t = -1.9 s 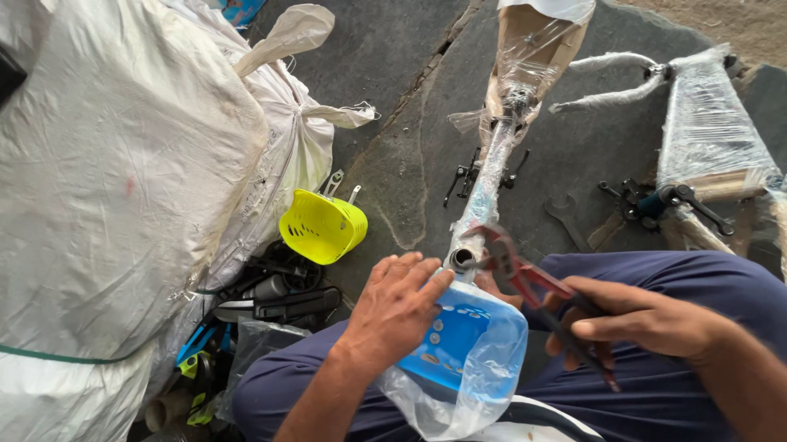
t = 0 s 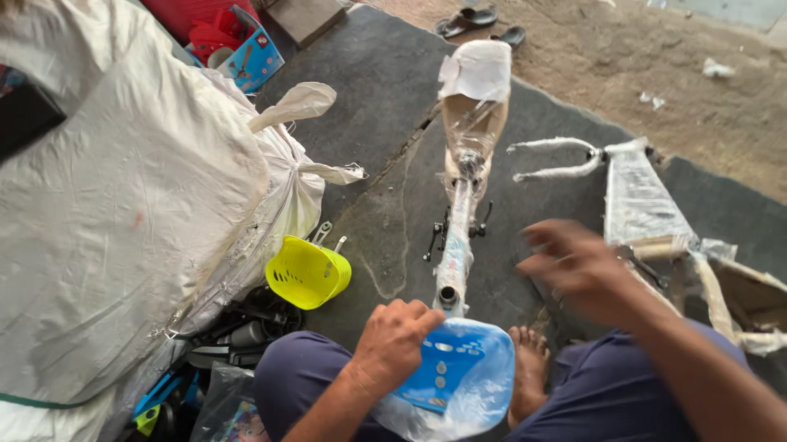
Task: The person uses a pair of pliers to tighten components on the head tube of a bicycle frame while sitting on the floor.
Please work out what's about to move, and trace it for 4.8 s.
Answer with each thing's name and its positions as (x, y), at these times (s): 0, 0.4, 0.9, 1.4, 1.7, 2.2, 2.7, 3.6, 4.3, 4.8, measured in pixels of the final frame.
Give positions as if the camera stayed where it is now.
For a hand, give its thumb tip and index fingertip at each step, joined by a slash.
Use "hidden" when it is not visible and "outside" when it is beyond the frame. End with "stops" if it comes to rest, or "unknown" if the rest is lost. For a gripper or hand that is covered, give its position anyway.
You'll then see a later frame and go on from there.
red-handled pliers: hidden hidden hidden hidden hidden hidden hidden hidden (507, 255) (469, 254)
plastic-wrapped bicycle frame with cardboard cover: (462, 203) (463, 202) (454, 198) (439, 195) (442, 200) (433, 196) (456, 210) (453, 198) (439, 184) (436, 186)
blue bicycle basket in plastic bag: (450, 374) (434, 369) (454, 372) (472, 377) (481, 380) (478, 382) (480, 356) (498, 325) (505, 351) (499, 353)
left hand: (422, 333)/(442, 319) (375, 277)/(389, 266) (457, 342)/(446, 324) (466, 330)/(445, 323) (468, 329)/(447, 322) (465, 332)/(454, 323) (434, 331)/(424, 324) (440, 284)/(430, 280) (463, 303)/(453, 299) (459, 304)/(449, 300)
right hand: (532, 284)/(538, 253) (441, 318)/(444, 292) (440, 310)/(441, 284) (447, 303)/(441, 281) (457, 291)/(449, 280) unknown

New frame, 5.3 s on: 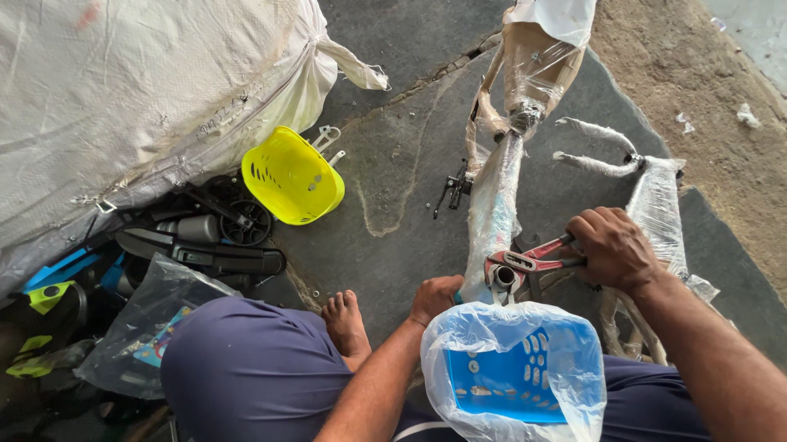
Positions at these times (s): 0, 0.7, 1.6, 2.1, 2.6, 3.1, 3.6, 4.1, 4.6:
red-handled pliers: (536, 259) (534, 273) (540, 256) (547, 263) (547, 269) (552, 280) (553, 287) (564, 288) (564, 279)
plastic-wrapped bicycle frame with cardboard cover: (507, 162) (505, 164) (502, 164) (502, 161) (508, 164) (515, 162) (512, 164) (523, 164) (523, 166)
blue bicycle basket in plastic bag: (513, 371) (504, 374) (516, 351) (528, 371) (514, 382) (512, 381) (521, 374) (532, 379) (534, 375)
left hand: (473, 298)/(457, 293) (472, 295)/(453, 293) (483, 292)/(465, 290) (487, 295)/(467, 292) (489, 302)/(467, 290) (492, 301)/(469, 289) stops
right hand: (561, 251)/(574, 232) (577, 271)/(586, 257) (580, 252)/(587, 240) (579, 262)/(590, 243) (592, 266)/(600, 262) (576, 290)/(601, 276) (564, 322)/(582, 280) (585, 315)/(600, 258) (573, 302)/(591, 240)

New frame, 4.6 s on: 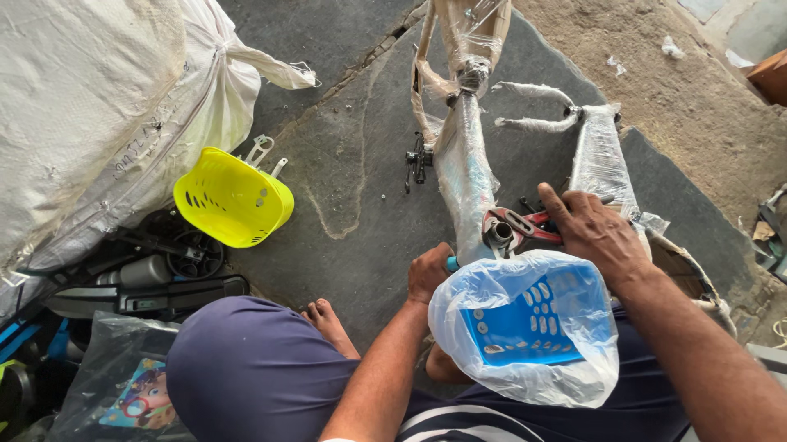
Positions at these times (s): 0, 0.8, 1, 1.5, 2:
blue bicycle basket in plastic bag: (523, 325) (520, 323) (510, 322) (509, 325) (506, 329)
right hand: (543, 246)/(545, 184) (560, 240)/(580, 225) (559, 230)/(579, 226) (560, 237)/(581, 233) (562, 256)/(585, 247)

